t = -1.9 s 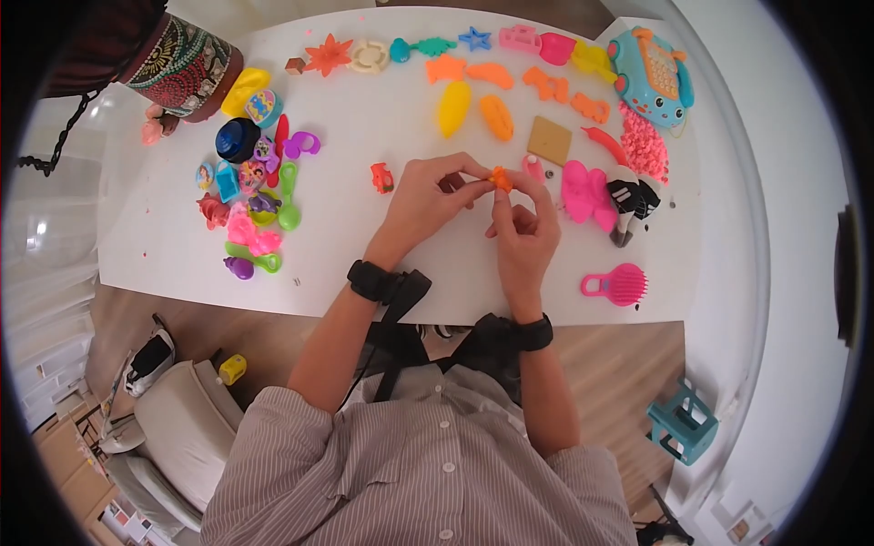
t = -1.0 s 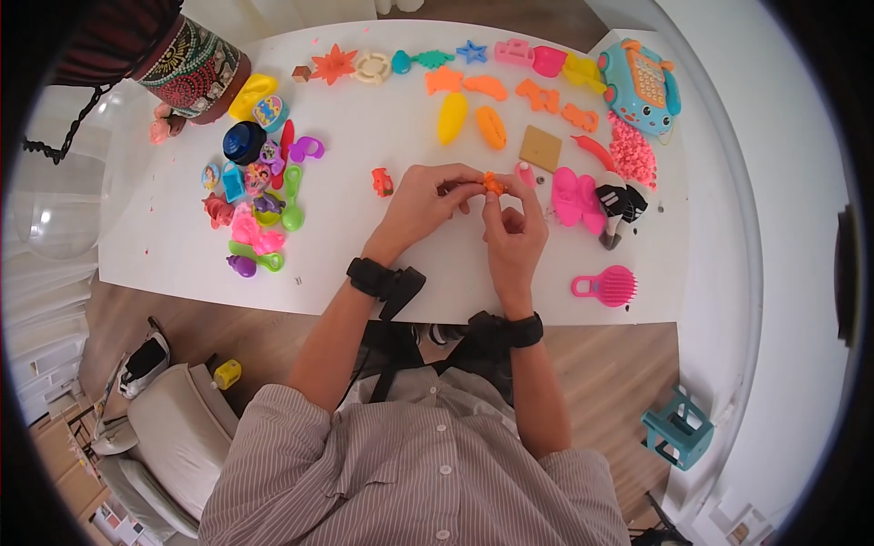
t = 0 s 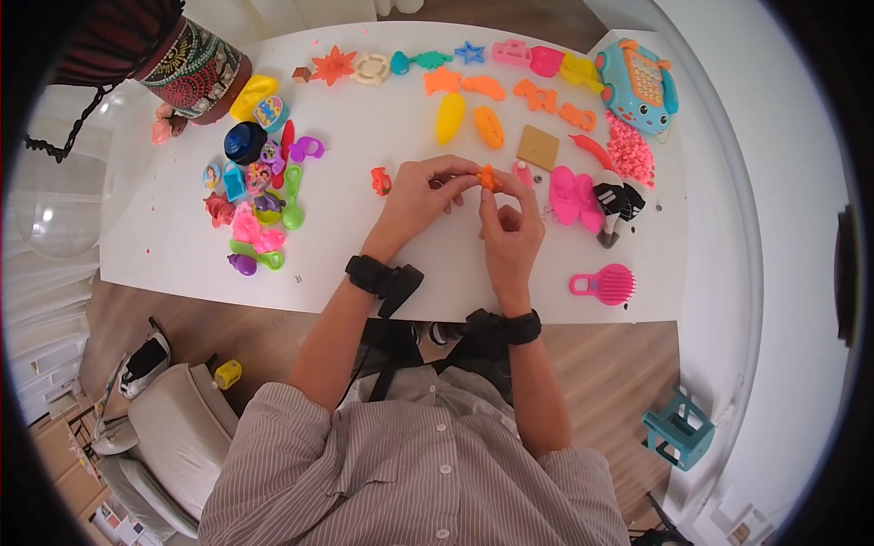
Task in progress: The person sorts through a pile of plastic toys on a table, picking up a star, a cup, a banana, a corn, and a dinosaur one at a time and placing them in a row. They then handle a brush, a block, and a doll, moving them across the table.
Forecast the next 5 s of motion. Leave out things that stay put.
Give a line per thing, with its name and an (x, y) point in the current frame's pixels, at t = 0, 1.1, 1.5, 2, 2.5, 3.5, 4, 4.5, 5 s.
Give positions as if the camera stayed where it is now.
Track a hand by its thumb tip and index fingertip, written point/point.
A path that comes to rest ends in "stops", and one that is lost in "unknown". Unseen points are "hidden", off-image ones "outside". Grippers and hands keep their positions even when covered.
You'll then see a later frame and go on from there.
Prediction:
left hand: (470, 181)/(477, 174) (473, 185)/(479, 177) (474, 189)/(478, 183) (468, 182)/(483, 173) (477, 193)/(485, 175) (465, 176)/(481, 151) (466, 179)/(483, 165) (472, 186)/(475, 178) (481, 196)/(480, 169)
right hand: (481, 196)/(491, 175) (490, 191)/(500, 175) (488, 197)/(497, 182) (483, 198)/(502, 182) (483, 200)/(501, 178) (477, 197)/(502, 180) (478, 196)/(497, 178) (488, 198)/(511, 169) (503, 195)/(509, 178)

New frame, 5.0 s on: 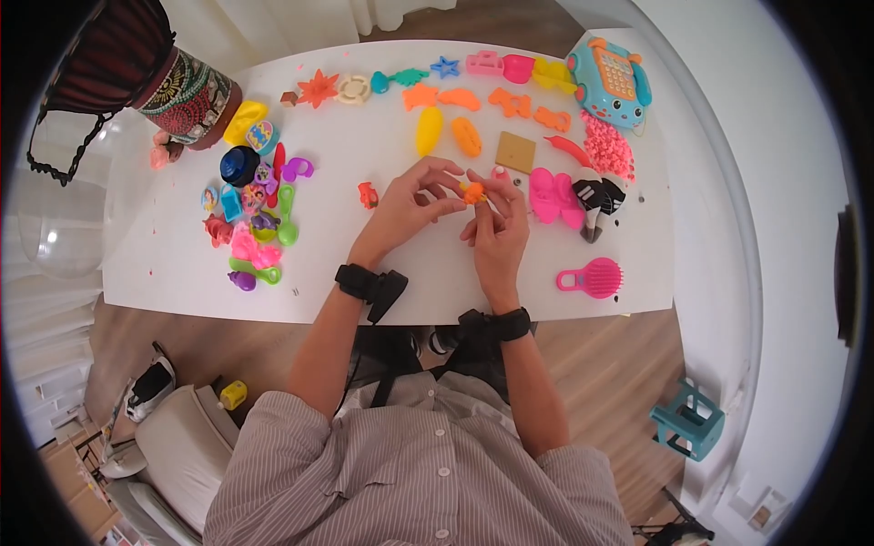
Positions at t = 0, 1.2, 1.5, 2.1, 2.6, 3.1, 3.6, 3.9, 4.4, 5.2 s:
small orange animal figure: (474, 194) (463, 185) (461, 184) (463, 179) stops
small red toy car: (367, 195) (367, 195) (367, 195) (367, 195) (367, 195) (367, 195) (367, 195) (367, 195) (390, 207) (440, 326)
left hand: (461, 202)/(459, 176) (458, 202)/(463, 173) (458, 202)/(462, 170) (458, 194)/(463, 170) (460, 186)/(470, 161) (459, 187)/(466, 160) (392, 211)/(391, 178) (351, 227)/(333, 187) (393, 218)/(387, 194) (391, 205)/(401, 196)
right hand: (482, 199)/(486, 183) (477, 198)/(477, 185) (471, 200)/(475, 184) (467, 199)/(477, 181) (476, 201)/(486, 179) (481, 201)/(487, 181) (477, 207)/(483, 187) (472, 208)/(475, 190) (471, 209)/(473, 193) (437, 233)/(436, 212)

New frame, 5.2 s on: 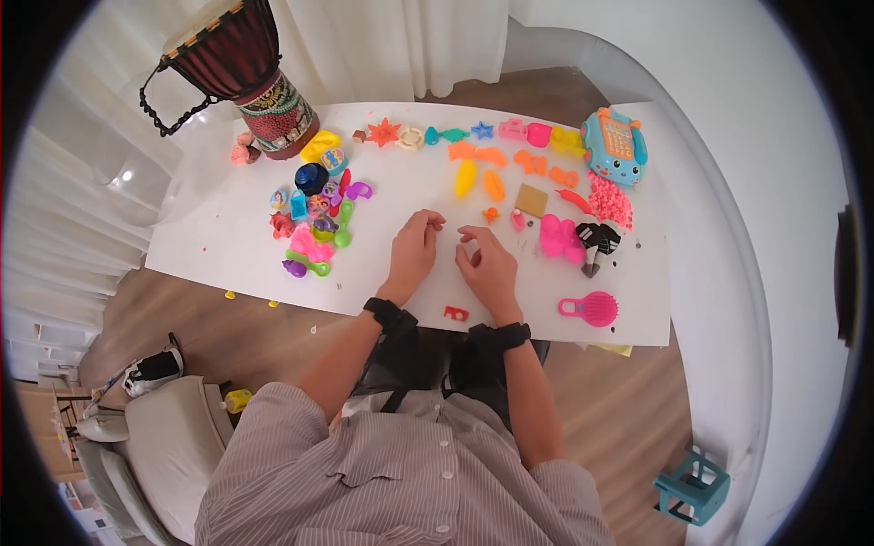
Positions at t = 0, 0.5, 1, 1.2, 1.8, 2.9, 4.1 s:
small red toy car: (456, 314) (456, 314) (452, 307) (452, 283) (370, 190) (377, 178) (377, 178)
left hand: (430, 225)/(439, 219) (441, 227)/(448, 224) (449, 312)/(462, 287) (453, 300)/(458, 284) (379, 192)/(383, 182) (351, 135)/(351, 131) (325, 235)/(322, 215)
right hand: (463, 249)/(464, 232) (475, 239)/(475, 232) (485, 230)/(486, 226) (487, 232)/(487, 226) (481, 235)/(481, 230) stops

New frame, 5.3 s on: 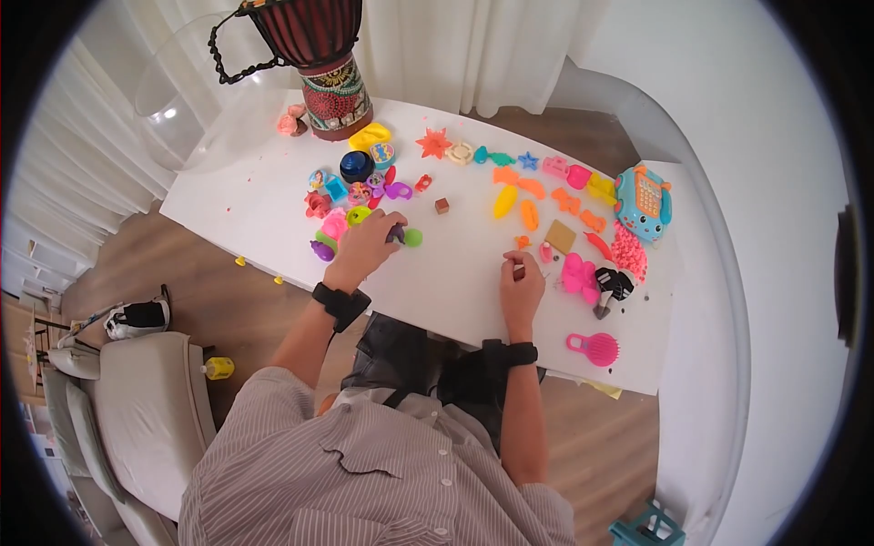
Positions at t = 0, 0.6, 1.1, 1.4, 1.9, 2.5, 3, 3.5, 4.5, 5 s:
gray-purple animal figure: (395, 235) (463, 245) (475, 244) (485, 240) (479, 238) (477, 240) (476, 239) (489, 231) (508, 233) (510, 234)
green plastic spoon: (406, 238) (424, 233) stops
left hand: (395, 249)/(402, 225) (469, 254)/(463, 236) (477, 256)/(476, 239) (484, 249)/(481, 236) (477, 254)/(471, 247) (471, 249)/(473, 237) (468, 239)/(473, 236) (488, 247)/(490, 227) (501, 241)/(507, 223) (500, 243)/(510, 226)
right hand: (509, 263)/(508, 256) (473, 269)/(481, 245) (482, 264)/(485, 249) (492, 249)/(492, 240) (489, 245)/(486, 236) (480, 251)/(484, 243) (475, 255)/(480, 243) (505, 254)/(507, 239) (515, 260)/(512, 247) (516, 258)/(515, 245)

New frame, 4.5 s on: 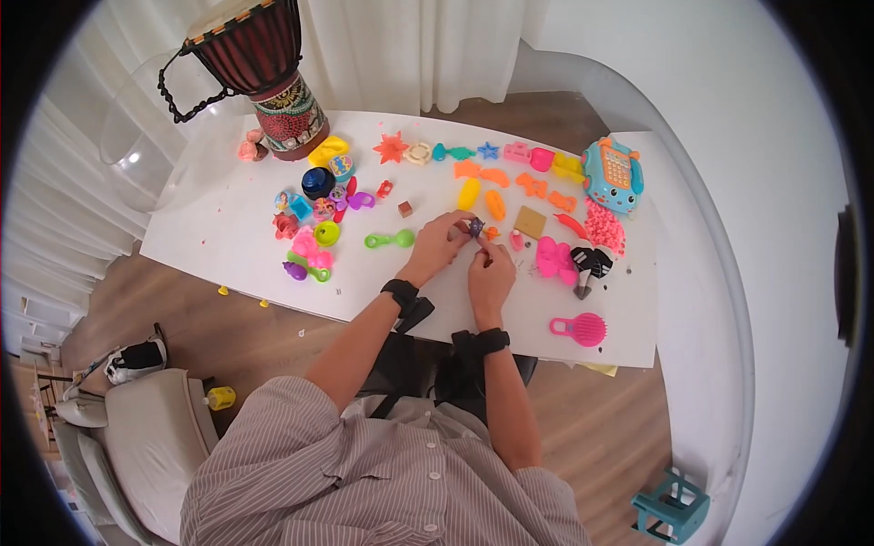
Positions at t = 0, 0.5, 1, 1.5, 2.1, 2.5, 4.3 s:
green plastic spoon: (391, 239) (391, 239) (391, 239) (391, 239) (377, 240) (350, 231) (351, 230)
purple toy eggplant: (295, 270) (295, 270) (295, 270) (295, 270) (295, 270) (295, 270) (260, 246)
left hand: (468, 235)/(472, 217) (467, 238)/(475, 219) (467, 239)/(475, 214) (460, 241)/(462, 218) (371, 250)/(367, 234) (356, 243)/(339, 226) (276, 242)/(272, 232)

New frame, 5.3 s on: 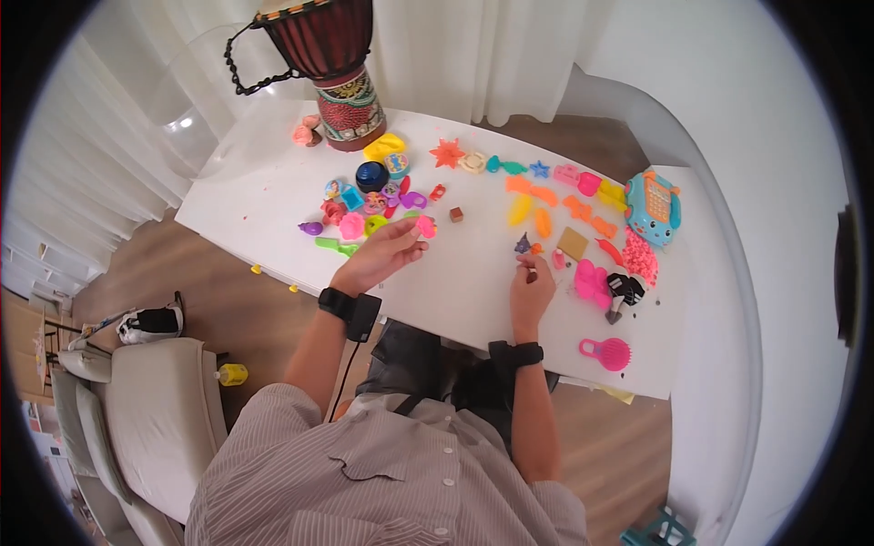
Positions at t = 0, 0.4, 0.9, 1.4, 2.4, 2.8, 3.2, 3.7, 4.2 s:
small pink doll figure: (425, 228) (479, 241) (490, 247) stops
left hand: (414, 229)/(425, 223) (467, 239)/(486, 234) (484, 257)/(497, 240) (484, 258)/(494, 248) stops
right hand: (525, 267)/(522, 256) (493, 264)/(500, 241) (492, 263)/(499, 252) (489, 263)/(495, 259) stops

